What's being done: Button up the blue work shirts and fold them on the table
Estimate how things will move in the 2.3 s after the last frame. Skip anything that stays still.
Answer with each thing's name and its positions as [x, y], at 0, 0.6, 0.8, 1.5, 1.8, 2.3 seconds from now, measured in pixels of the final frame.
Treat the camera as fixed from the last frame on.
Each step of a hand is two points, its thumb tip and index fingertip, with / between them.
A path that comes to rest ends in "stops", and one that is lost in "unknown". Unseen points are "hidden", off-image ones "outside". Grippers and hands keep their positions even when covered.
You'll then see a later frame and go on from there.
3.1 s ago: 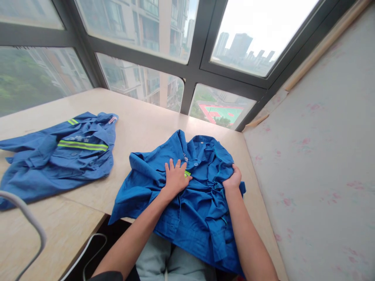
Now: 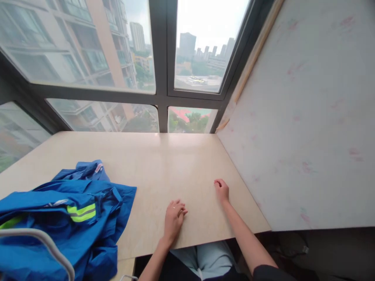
left hand: [184, 210]/[186, 211] [184, 203]/[183, 204] stops

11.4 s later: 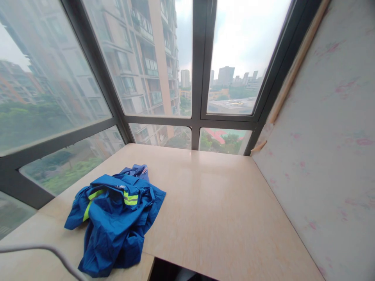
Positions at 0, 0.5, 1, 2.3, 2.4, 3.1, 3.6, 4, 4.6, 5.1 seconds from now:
bright blue work shirt with reflective stripes: [116, 217] [116, 217] [116, 217] [116, 189] [141, 190] [199, 212] [216, 218] [217, 218] [205, 227] [210, 202]

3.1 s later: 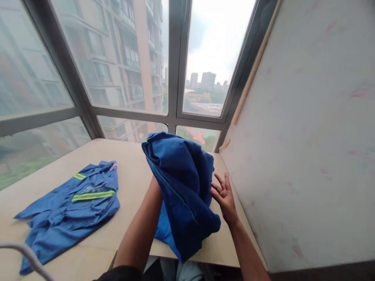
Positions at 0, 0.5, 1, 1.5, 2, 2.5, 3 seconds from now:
bright blue work shirt with reflective stripes: [161, 199] [181, 207] [183, 207] [171, 216] [171, 189] [184, 217] [188, 222]
right hand: [212, 190]/[225, 172] [210, 186]/[214, 178] unknown

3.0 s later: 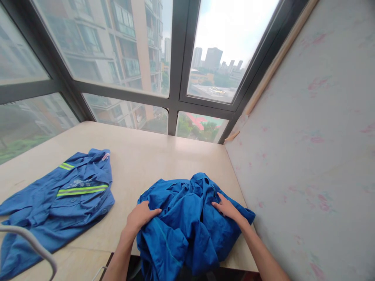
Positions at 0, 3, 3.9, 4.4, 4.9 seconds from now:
bright blue work shirt with reflective stripes: [189, 221] [181, 175] [181, 181] [181, 177] [178, 177]
left hand: [158, 210]/[151, 210] [155, 185]/[159, 184] [171, 218]/[164, 216] [165, 191]/[166, 190] [141, 199]/[142, 194]
right hand: [213, 203]/[214, 194] [229, 181]/[233, 181] [208, 203]/[209, 197] [190, 225]/[182, 219] [220, 192]/[221, 188]

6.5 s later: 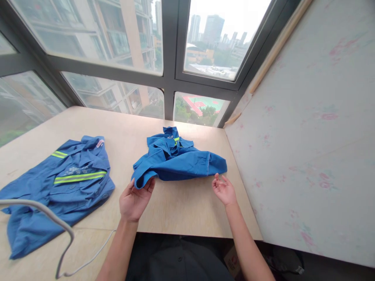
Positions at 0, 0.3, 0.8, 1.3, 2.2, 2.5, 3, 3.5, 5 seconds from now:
bright blue work shirt with reflective stripes: [175, 160] [175, 163] [176, 164] [179, 171] [181, 171] [192, 181] [186, 186] stops
left hand: [136, 179]/[141, 172] [163, 190]/[156, 177] [168, 185]/[159, 174] [182, 190]/[184, 188] [145, 191]/[147, 179] [141, 196]/[143, 185] [162, 226]/[163, 234] [144, 164]/[135, 163] [152, 172]/[139, 168]
right hand: [219, 177]/[220, 176] [197, 186]/[196, 185] [210, 175]/[213, 183] [200, 185]/[200, 189] [232, 180]/[229, 178] [261, 192]/[261, 182] [229, 231]/[225, 241] [221, 167]/[219, 165] [213, 168]/[215, 165]

